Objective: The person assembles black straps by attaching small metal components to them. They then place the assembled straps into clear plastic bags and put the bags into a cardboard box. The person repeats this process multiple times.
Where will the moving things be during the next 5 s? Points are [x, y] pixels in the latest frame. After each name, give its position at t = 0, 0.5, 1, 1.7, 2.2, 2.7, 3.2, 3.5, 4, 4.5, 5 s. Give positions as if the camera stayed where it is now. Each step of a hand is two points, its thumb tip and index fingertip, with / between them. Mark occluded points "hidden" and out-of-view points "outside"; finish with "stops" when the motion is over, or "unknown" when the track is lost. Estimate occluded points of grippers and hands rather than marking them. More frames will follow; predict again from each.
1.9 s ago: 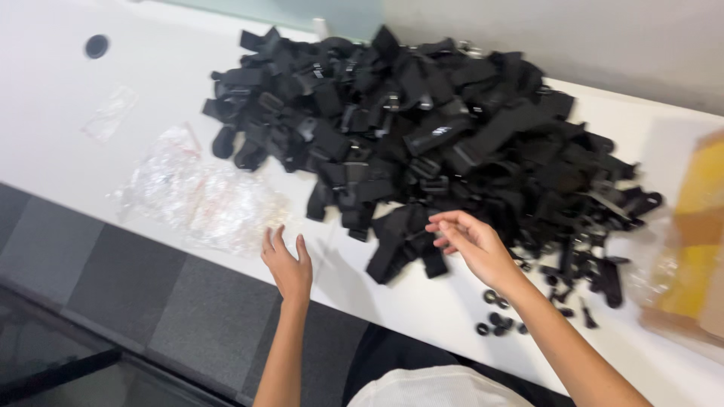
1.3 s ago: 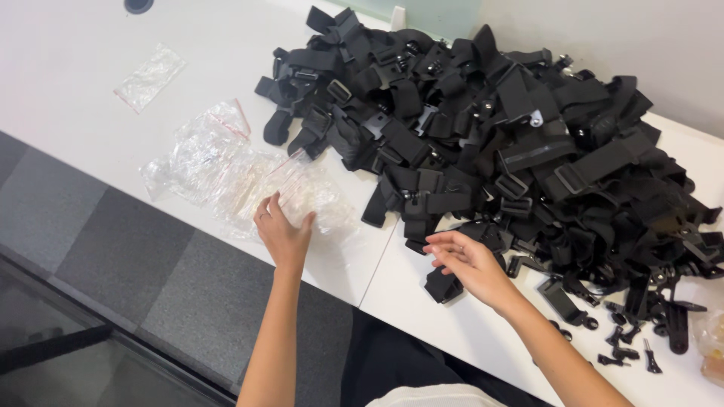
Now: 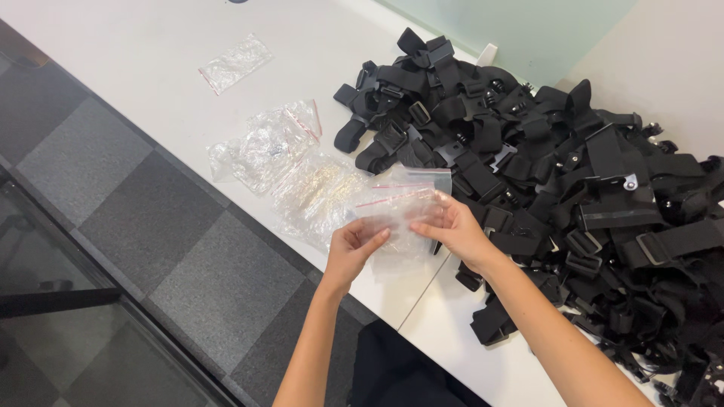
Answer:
clear zip bag: [409, 203] [346, 215] [346, 215] [346, 215] [411, 236] [425, 265] [377, 259] [381, 265] [500, 273] [518, 305] [568, 353]
clear zip bag: hidden hidden hidden hidden hidden [445, 262] [432, 272] [431, 273] [421, 279] stops
clear bags with red zip stripe: [390, 223] [313, 196] [261, 132] [257, 114] stops
left hand: [388, 235]/[389, 222] [302, 213]/[300, 206] [235, 134]/[234, 134] [296, 227]/[290, 216] [353, 221]/[366, 217] [396, 262]/[397, 259] [353, 248]/[350, 244] [376, 259]/[377, 254] [514, 311]/[507, 306] [558, 355]/[549, 347] [595, 388]/[589, 377]
right hand: [416, 228]/[413, 201] [384, 239]/[389, 198] [375, 251]/[354, 208] [386, 221]/[377, 211] [433, 237]/[414, 238] [465, 277]/[465, 263] [442, 282]/[452, 279] [453, 284]/[472, 266] [506, 321]/[511, 304] [572, 369]/[574, 352] [588, 397]/[593, 376]

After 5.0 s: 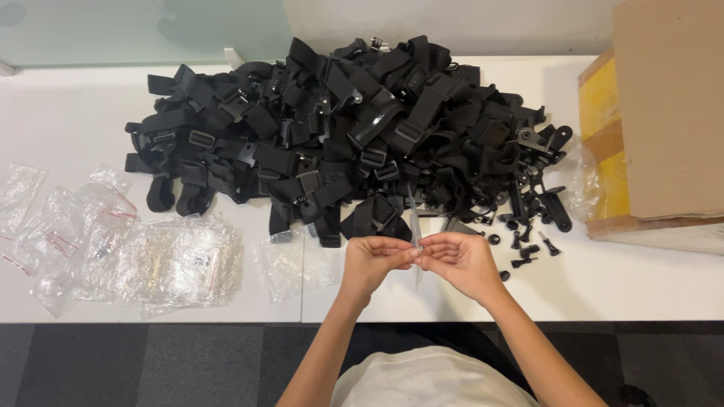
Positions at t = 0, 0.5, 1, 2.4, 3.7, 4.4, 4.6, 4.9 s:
clear zip bag: [415, 237] [422, 241] [402, 252] [425, 269] [425, 269] hidden hidden hidden
black strap with mount plate: hidden hidden hidden [263, 130] [413, 218] [453, 220] [463, 219] [495, 225]
black thumbscrew with metal shaft: [549, 244] [549, 244] [549, 244] hidden hidden [542, 245] [537, 221] [531, 209]
left hand: [414, 251]/[412, 246] [415, 243]/[408, 239] [404, 261]/[395, 259] [253, 115]/[259, 133] [429, 222]/[422, 239] [463, 218]/[465, 232] [474, 217]/[475, 232] [500, 219]/[499, 235]
right hand: [422, 260]/[420, 242] [452, 233]/[452, 225] [434, 236]/[435, 233] [342, 142]/[338, 132] [529, 226]/[528, 212] [541, 247]/[542, 242] [543, 233]/[546, 220] [553, 229]/[557, 215]

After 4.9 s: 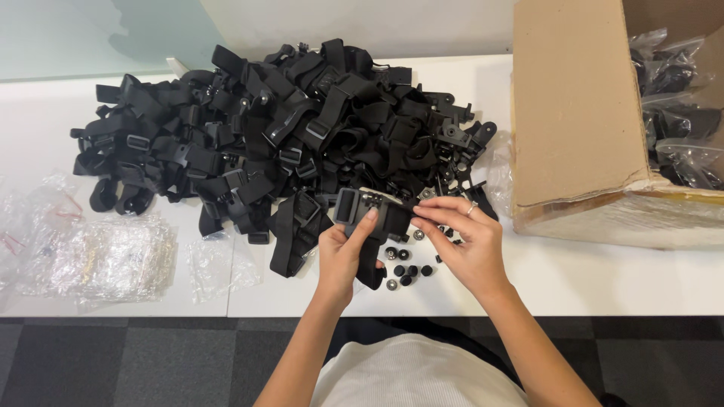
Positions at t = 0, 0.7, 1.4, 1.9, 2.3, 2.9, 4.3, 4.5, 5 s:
black strap with mount plate: [371, 219] [383, 219] [386, 212] [389, 211] stops
black thumbscrew with metal shaft: [398, 203] [411, 210] [425, 201] [430, 208] [431, 209] [435, 213] [428, 211] stops
left hand: [372, 213]/[379, 230] [395, 217]/[398, 241] [396, 210]/[397, 235] [403, 210]/[402, 234] [407, 211]/[406, 237] [407, 214]/[406, 237] [402, 211]/[400, 236] [404, 213]/[403, 236] [403, 217]/[400, 238]
right hand: [418, 222]/[419, 208] [430, 222]/[433, 206] [457, 200]/[448, 229] [448, 211]/[450, 204] [451, 210]/[454, 201] [447, 205]/[444, 217] [435, 215]/[444, 204] [440, 208]/[442, 207] [441, 200]/[433, 229]

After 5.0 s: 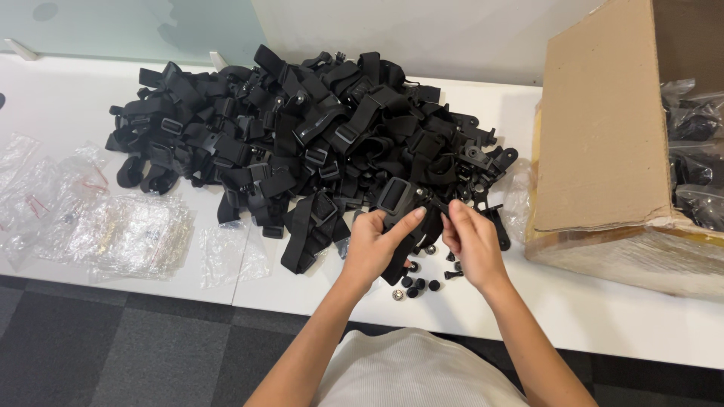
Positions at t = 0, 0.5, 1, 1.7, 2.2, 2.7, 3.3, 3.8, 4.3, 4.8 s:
black strap with mount plate: [407, 210] [406, 211] [405, 209] [418, 218] [422, 233] [416, 239] [455, 248] [438, 246] [436, 245] [423, 244]
left hand: [419, 212]/[412, 234] [416, 215]/[412, 233] [419, 220]/[402, 235] [363, 228]/[339, 204] [405, 214]/[409, 208] [415, 239]/[408, 213] [390, 288]/[366, 217] [372, 249]/[352, 218] [369, 277]/[351, 214] [361, 253]/[353, 226]
right hand: [456, 202]/[445, 229] [457, 203]/[445, 237] [452, 204]/[441, 229] [465, 209]/[429, 203] [438, 216]/[430, 200] [446, 215]/[406, 241] [464, 234]/[452, 236] [443, 239]/[440, 238] [443, 237]/[439, 236] [417, 247]/[426, 228]

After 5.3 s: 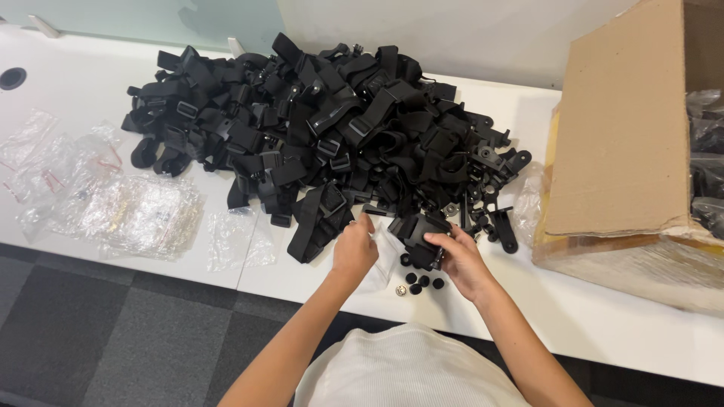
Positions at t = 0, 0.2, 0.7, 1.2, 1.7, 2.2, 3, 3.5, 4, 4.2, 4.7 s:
clear zip bag: [378, 256] [382, 260] [359, 245] [374, 252] [385, 256] [407, 263] [371, 267] [379, 259] stops
black strap with mount plate: [423, 240] [409, 243] [408, 250] [407, 264] [406, 264] [404, 263] [370, 266] [382, 259] stops
left hand: [371, 244]/[367, 230] [376, 244]/[384, 236] [376, 258]/[391, 224] [388, 267]/[403, 232] [388, 272]/[406, 236] [384, 274]/[406, 234] [340, 249]/[340, 242] [353, 263]/[346, 248] [347, 252]/[343, 236] [349, 253]/[342, 237] [359, 258]/[357, 253]
right hand: [429, 236]/[429, 227] [423, 235]/[417, 231] [400, 262]/[406, 238] [411, 275]/[406, 243] [415, 264]/[410, 245] [405, 250]/[431, 250] [408, 275]/[406, 268] [401, 256]/[404, 250] [402, 253]/[403, 245] [403, 251]/[404, 242] [401, 255]/[397, 248]

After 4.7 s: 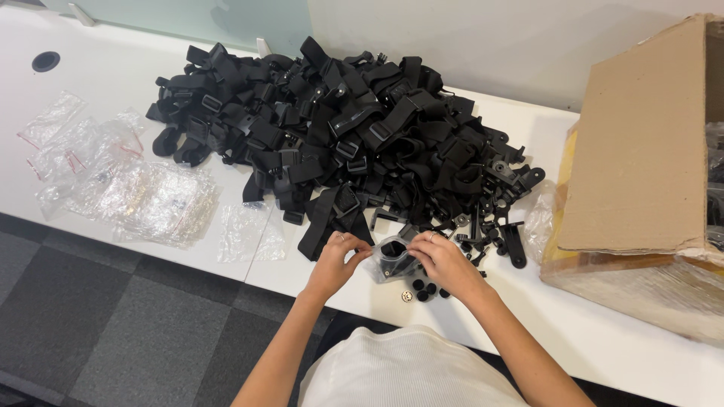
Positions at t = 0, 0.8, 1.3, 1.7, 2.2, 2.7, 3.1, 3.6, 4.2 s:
clear zip bag: [393, 259] [389, 256] [390, 258] [394, 259] [397, 259] [399, 240] [427, 215] [571, 148] outside
black strap with mount plate: [394, 259] [389, 257] [390, 259] [394, 260] [397, 262] [399, 243] [427, 218] [570, 150] outside
left hand: [369, 254]/[368, 249] [376, 258]/[370, 254] [382, 257]/[379, 254] [389, 254]/[386, 253] [396, 255]/[395, 252] [393, 235]/[392, 233] [427, 206]/[408, 199] [557, 138]/[541, 137] [500, 128]/[509, 141]
right hand: [411, 253]/[408, 247] [405, 255]/[407, 249] [404, 257]/[407, 251] [406, 257]/[406, 251] [405, 253]/[404, 248] [402, 240]/[407, 235] [441, 216]/[473, 223] [557, 206]/[604, 137] outside

